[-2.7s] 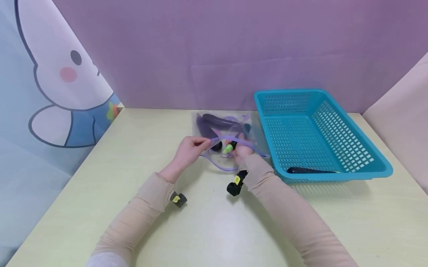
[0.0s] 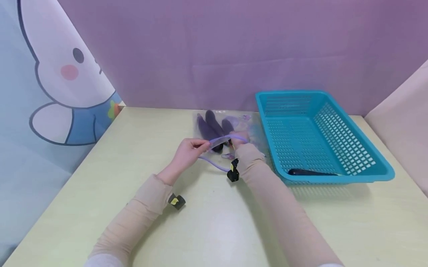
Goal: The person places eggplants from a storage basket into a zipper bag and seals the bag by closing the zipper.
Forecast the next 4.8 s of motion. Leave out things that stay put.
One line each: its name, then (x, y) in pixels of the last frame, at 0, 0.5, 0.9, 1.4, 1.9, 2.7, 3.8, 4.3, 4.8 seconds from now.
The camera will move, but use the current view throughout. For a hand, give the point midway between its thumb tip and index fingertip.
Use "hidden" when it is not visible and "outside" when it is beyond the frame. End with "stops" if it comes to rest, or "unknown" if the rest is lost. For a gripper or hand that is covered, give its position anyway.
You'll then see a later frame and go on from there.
purple eggplant with green stem: hidden (229, 131) (226, 131) (222, 131) stops

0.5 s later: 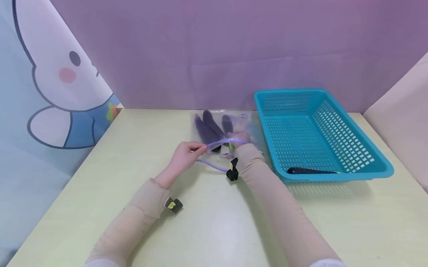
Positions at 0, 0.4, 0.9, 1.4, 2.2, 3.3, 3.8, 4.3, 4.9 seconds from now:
purple eggplant with green stem: (228, 131) (224, 131) (221, 131) stops

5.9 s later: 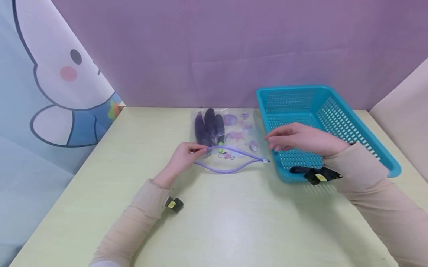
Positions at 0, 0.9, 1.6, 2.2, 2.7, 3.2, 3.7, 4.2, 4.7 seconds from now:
purple eggplant with green stem: (304, 171) (304, 171) (304, 171) (319, 172) (321, 174) (320, 170) (314, 164) (311, 154) (306, 147)
right hand: (266, 140) (291, 147) (301, 166) (301, 170) (306, 175) (307, 174) (296, 159) (293, 144) (297, 130)

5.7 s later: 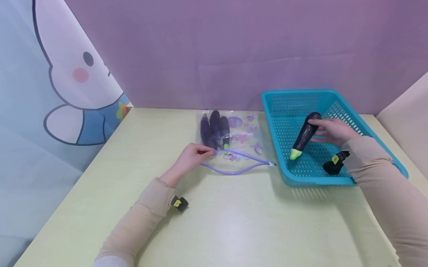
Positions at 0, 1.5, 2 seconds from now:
purple eggplant with green stem: (305, 135) (304, 116) (297, 114)
right hand: (312, 119) (314, 100) (308, 98)

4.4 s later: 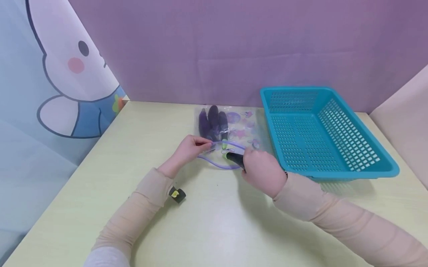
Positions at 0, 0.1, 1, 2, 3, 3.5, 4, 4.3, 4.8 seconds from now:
purple eggplant with green stem: (241, 160) (241, 161) (227, 167) (227, 148) (233, 135) (234, 133) (236, 129) (235, 127) (235, 125)
right hand: (247, 166) (246, 168) (231, 178) (224, 156) (225, 145) (225, 142) (236, 134) stops

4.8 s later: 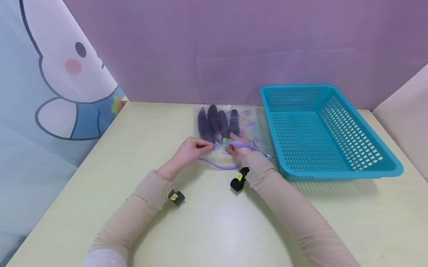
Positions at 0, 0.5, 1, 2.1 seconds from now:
left hand: (211, 148) (210, 147) (209, 147) (213, 164)
right hand: (235, 130) (225, 145) (222, 150) (232, 154)

